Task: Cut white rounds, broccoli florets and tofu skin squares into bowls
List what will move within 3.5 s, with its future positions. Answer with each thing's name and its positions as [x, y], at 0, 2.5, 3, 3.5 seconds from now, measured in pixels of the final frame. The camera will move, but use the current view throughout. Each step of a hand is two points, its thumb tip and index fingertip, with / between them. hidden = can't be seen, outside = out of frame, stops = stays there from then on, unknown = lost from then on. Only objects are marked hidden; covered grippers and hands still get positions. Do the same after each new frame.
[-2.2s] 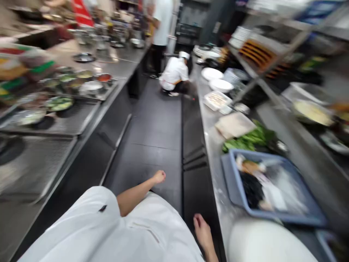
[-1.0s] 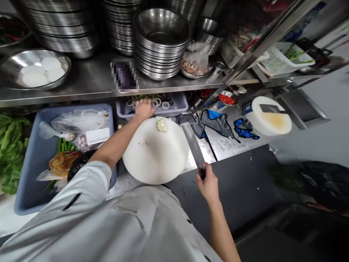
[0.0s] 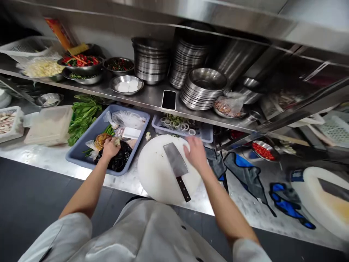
small empty steel bowl: hidden hidden [211, 183] [218, 188]

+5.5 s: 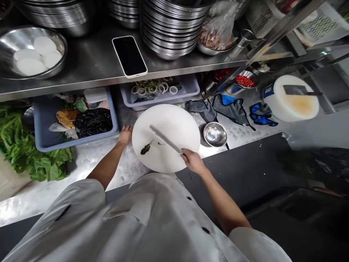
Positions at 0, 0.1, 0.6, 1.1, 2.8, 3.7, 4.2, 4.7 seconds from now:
steel cleaver with dark handle: [169, 142] [190, 138] [169, 144] hidden [193, 132] [199, 121] [202, 116] [243, 125]
dark green leaf scrap: [146, 148] [146, 148] [146, 148] [149, 148] [131, 184] [146, 171] hidden hidden
right hand: [183, 155]/[180, 152] [196, 151]/[195, 152] [177, 154]/[181, 156] unknown

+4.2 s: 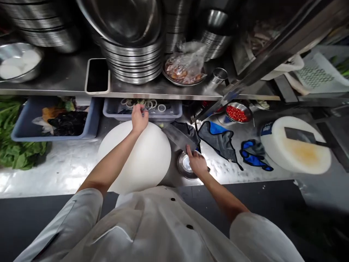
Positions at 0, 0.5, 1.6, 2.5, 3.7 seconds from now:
steel cleaver with dark handle: [179, 140] [216, 162] [166, 133] [191, 179] [197, 211]
grey and blue cloth: [188, 134] [185, 132] [150, 127] [150, 127] [175, 160]
left hand: [144, 111]/[144, 108] [187, 135]/[187, 132] [153, 123]/[158, 125] [159, 137]/[163, 133] [173, 179]/[182, 180]
right hand: [192, 158]/[188, 146] [211, 175]/[212, 179] [173, 148]/[174, 150] [191, 196]/[194, 201] [191, 232]/[194, 237]

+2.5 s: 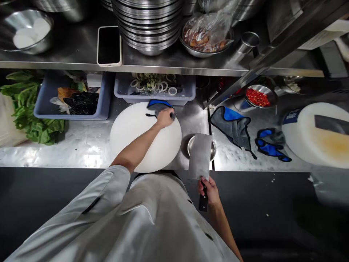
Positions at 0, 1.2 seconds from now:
steel cleaver with dark handle: [201, 162] [205, 191]
grey and blue cloth: [160, 109] [185, 143]
left hand: [169, 120]/[173, 116] [182, 161]/[191, 163]
right hand: [201, 177]/[202, 182] [199, 208]/[201, 213]

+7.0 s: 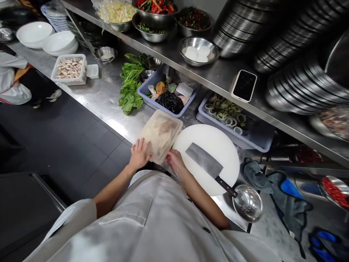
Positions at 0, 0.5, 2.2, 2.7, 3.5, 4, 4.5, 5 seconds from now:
steel cleaver with dark handle: [208, 163] [208, 163] [208, 163] [208, 163] [206, 163] [241, 213] [219, 172] [231, 229]
translucent plastic lid: [159, 135] [131, 127] hidden hidden hidden hidden hidden hidden
pale tofu skin piece: hidden hidden hidden hidden [157, 139] [185, 137] [199, 151] [201, 151]
left hand: [151, 154]/[147, 141] [127, 151]/[131, 133] [138, 138]/[139, 139] [140, 138]/[142, 140] [162, 143]/[160, 141] [188, 141]/[185, 139] [197, 167]/[194, 163] [196, 165]/[199, 165]
right hand: [166, 152]/[167, 152] [130, 142]/[134, 138] [159, 163]/[160, 168] [161, 159]/[159, 163] [222, 187]/[221, 179] [247, 235]/[242, 236] [222, 200]/[223, 187] [235, 261]/[231, 248]

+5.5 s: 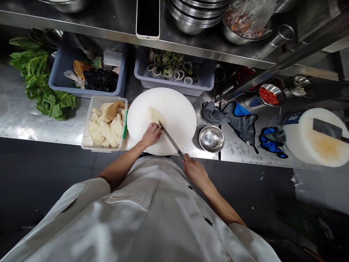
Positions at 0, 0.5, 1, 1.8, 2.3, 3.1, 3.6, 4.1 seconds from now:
steel cleaver with dark handle: [171, 140] [176, 147] [188, 146] [181, 138] [176, 134] [169, 129] [166, 129] [161, 117]
pale tofu skin piece: [156, 119] [156, 118] [164, 111] [164, 129] [158, 131] [160, 133] stops
left hand: [160, 134]/[163, 131] [159, 132]/[162, 130] [164, 114]/[162, 117] [164, 120]/[162, 118] [157, 120]/[158, 117] [161, 130]/[162, 128] stops
right hand: [184, 161]/[185, 160] [188, 165]/[188, 166] [192, 164]/[192, 168] [186, 156]/[186, 158] [182, 155]/[182, 154] [176, 149]/[176, 149] [173, 150]/[173, 149] [169, 136]/[170, 135]

